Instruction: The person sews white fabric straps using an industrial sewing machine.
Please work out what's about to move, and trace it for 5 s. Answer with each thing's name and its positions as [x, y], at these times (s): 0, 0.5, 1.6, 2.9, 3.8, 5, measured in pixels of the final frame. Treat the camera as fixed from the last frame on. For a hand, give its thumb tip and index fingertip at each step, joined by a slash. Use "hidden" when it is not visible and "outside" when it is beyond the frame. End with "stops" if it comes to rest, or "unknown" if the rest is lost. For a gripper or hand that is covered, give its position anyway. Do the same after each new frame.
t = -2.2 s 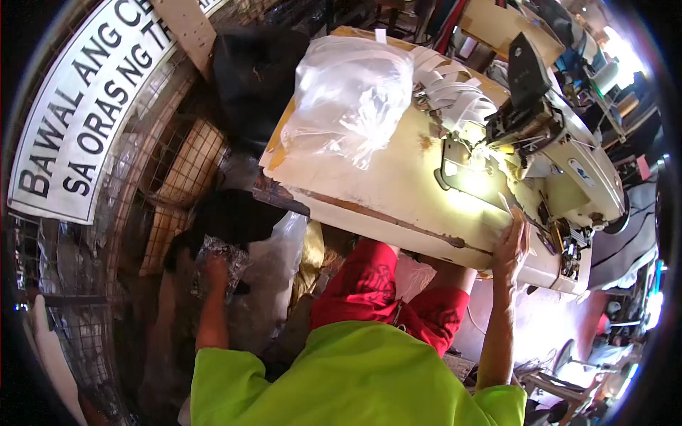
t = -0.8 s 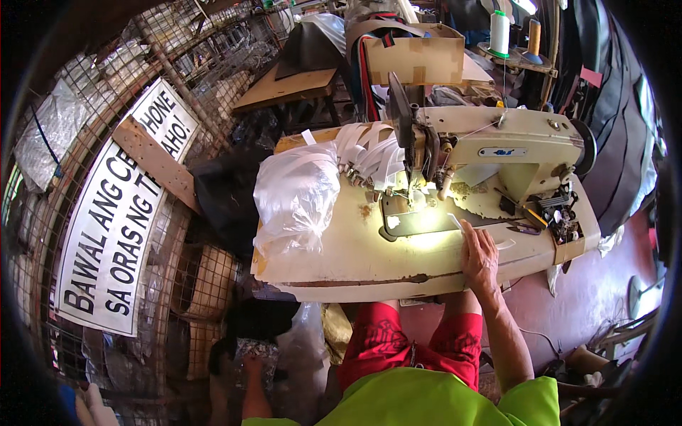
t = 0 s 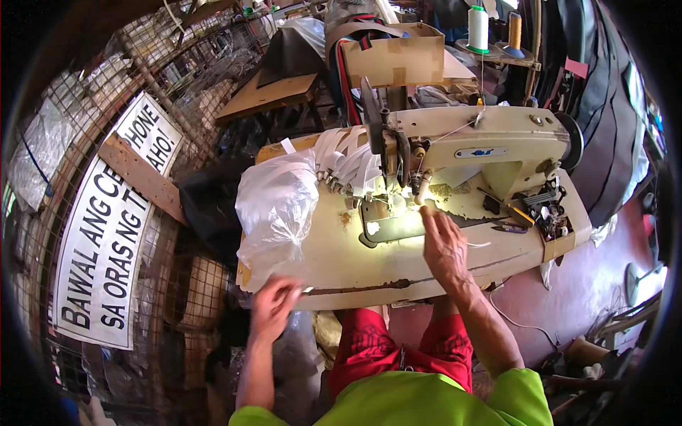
white fabric strap: [448, 229] [453, 235] [449, 235] [359, 243] [362, 237] [358, 243]
small metal clip: [307, 289] [382, 214] [399, 219] [405, 229] [407, 226] [404, 235]
left hand: [299, 290]/[300, 283] [384, 219]/[384, 206] [390, 238]/[393, 212] [392, 231]/[402, 227] stops
right hand: [432, 232]/[427, 210] [413, 240]/[409, 224] [408, 237]/[408, 231] [407, 231]/[406, 235] [411, 228]/[411, 234] [405, 235]/[404, 237]

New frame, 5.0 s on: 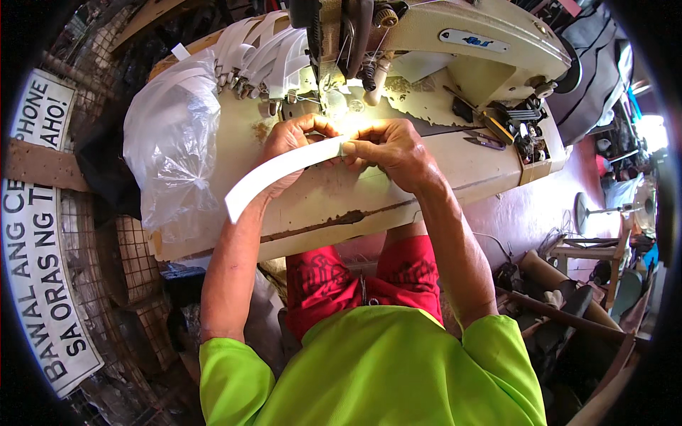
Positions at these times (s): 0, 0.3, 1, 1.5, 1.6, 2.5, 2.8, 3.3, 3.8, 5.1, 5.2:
white fabric strap: [281, 166] [295, 163] [279, 162] [383, 183] [385, 190] [389, 187] [393, 176] [386, 180] [399, 143] [365, 81] [364, 81]
left hand: [333, 141]/[339, 135] [327, 140]/[338, 136] [324, 136]/[336, 135] [337, 149]/[339, 139] [337, 149]/[339, 141] [343, 149]/[339, 146] [341, 147]/[337, 142] [339, 147]/[339, 141] [340, 139]/[341, 132] [315, 124]/[319, 119] [315, 130]/[321, 123]
right hand: [348, 148]/[346, 149] [348, 148]/[346, 149] [348, 149]/[346, 148] [347, 148]/[345, 149] [346, 147]/[346, 149] [347, 153]/[343, 150] [352, 153]/[346, 151] [349, 150]/[348, 147] [353, 153]/[351, 139] [328, 109]/[334, 113] [330, 113]/[337, 119]

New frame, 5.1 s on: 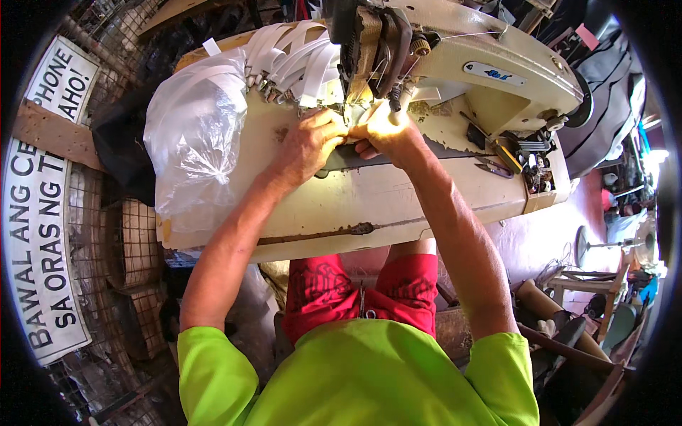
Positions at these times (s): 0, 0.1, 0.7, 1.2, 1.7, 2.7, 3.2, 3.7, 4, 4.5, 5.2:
white fabric strap: [390, 100] [389, 100] [396, 136] [396, 126] [395, 132] [401, 123] [375, 122] [387, 122] stops
left hand: [339, 136]/[343, 132] [337, 142]/[344, 136] [332, 151]/[344, 142] [333, 146]/[344, 135] [332, 146]/[344, 132] [333, 143]/[348, 126] [335, 140]/[342, 128] [336, 141]/[343, 129] [332, 142]/[342, 131] [334, 137]/[343, 129] [334, 136]/[342, 129]
right hand: [352, 123]/[356, 128] [353, 127]/[359, 133] [378, 167]/[369, 140] [372, 149]/[364, 140] [369, 157]/[362, 143] [363, 132]/[363, 125] [392, 153]/[393, 128] [502, 160]/[510, 149] [503, 158]/[511, 147] [480, 154]/[489, 136] [366, 130]/[368, 125]

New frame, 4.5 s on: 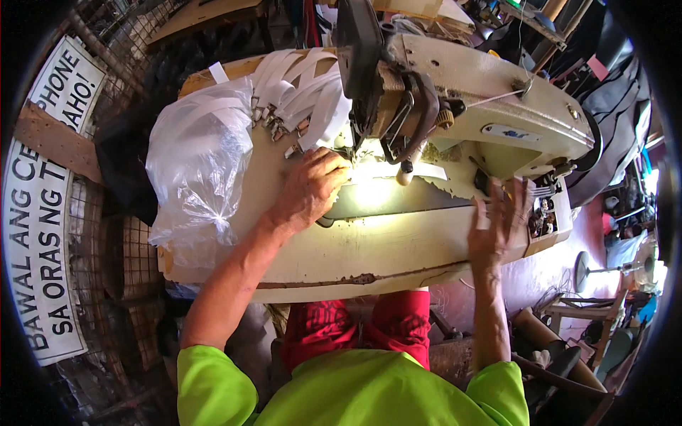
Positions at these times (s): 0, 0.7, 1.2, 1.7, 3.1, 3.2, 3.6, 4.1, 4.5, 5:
white fabric strap: [394, 169] [394, 163] [399, 163] [401, 159] [397, 159] [397, 159] [391, 157] [324, 104] [326, 120] [323, 111]
left hand: [338, 179]/[348, 172] [339, 179]/[347, 172] [340, 174]/[346, 163] [339, 175]/[347, 164] [339, 175]/[351, 162] [340, 175]/[353, 162] [346, 168]/[352, 156] [343, 164]/[346, 143] [313, 143]/[316, 129] [310, 148]/[306, 138]
right hand: [485, 200]/[495, 183] [371, 176]/[374, 170] [383, 183]/[375, 168] [384, 187]/[387, 173] [524, 203]/[544, 190] [528, 201]/[553, 189] [600, 112]/[599, 107] [598, 136]/[598, 121] [582, 108]/[578, 98] [599, 133]/[603, 125]

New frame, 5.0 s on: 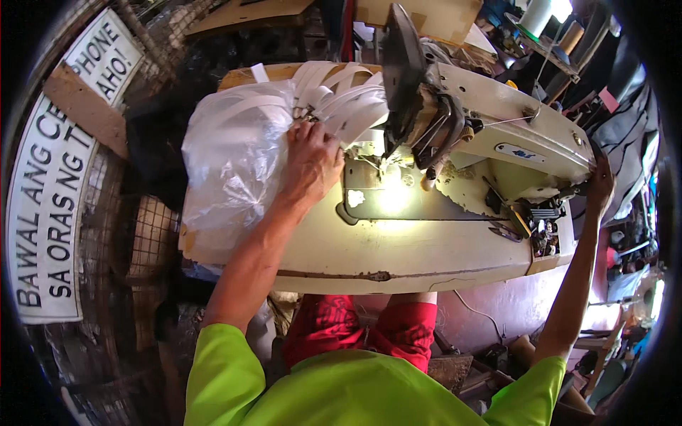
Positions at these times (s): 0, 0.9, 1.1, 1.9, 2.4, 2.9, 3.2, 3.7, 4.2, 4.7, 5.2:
white fabric strap: hidden hidden hidden hidden [445, 195] [448, 205] [444, 203] [435, 224] [437, 216] stops
small metal clip: hidden hidden hidden hidden hidden hidden hidden [354, 198] [372, 180] [379, 184] [385, 182]
clear plastic bag of white straps: [235, 165] [236, 143] [236, 143] [235, 160] stops
left hand: [339, 152]/[336, 143] [235, 178]/[239, 156] [246, 170]/[251, 149] [294, 283]/[286, 256] [229, 308]/[228, 302] [213, 308]/[215, 308] [190, 316]/[187, 314] [341, 206]/[346, 196] [372, 173]/[374, 168] [383, 184]/[383, 178] [385, 192]/[388, 184]
right hand: [601, 161]/[605, 154] [466, 223]/[467, 215] [461, 223]/[463, 214] [388, 262]/[376, 246] [451, 203]/[452, 188] [450, 213]/[451, 203] [447, 215]/[449, 195] [413, 207]/[417, 200] [394, 197]/[399, 197] [391, 199]/[395, 194] [389, 202]/[393, 192]

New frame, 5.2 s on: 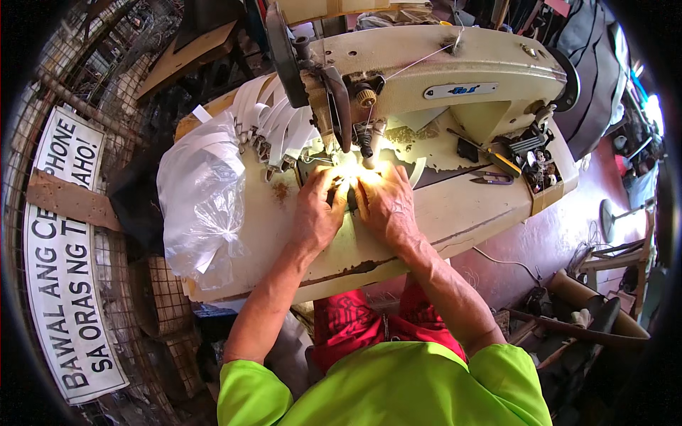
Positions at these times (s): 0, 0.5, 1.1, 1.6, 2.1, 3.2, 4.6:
white fabric strap: [407, 184] [309, 232] [309, 224] [317, 221] [310, 225] [308, 212] [417, 197]
small metal clip: [343, 174] [341, 175] [367, 190] [371, 185] [365, 195] [361, 196] [353, 185]
left hand: [347, 184]/[347, 175] [347, 190]/[351, 177] [351, 199]/[363, 185] [352, 197]/[365, 182] [354, 194]/[360, 180] [350, 191]/[359, 187] [357, 189]/[356, 185]
right hand: [356, 191]/[357, 180] [385, 195]/[384, 190] [373, 190]/[372, 192] [379, 186]/[375, 189] [372, 188]/[366, 191] [369, 191]/[367, 192] [366, 198]/[367, 193]

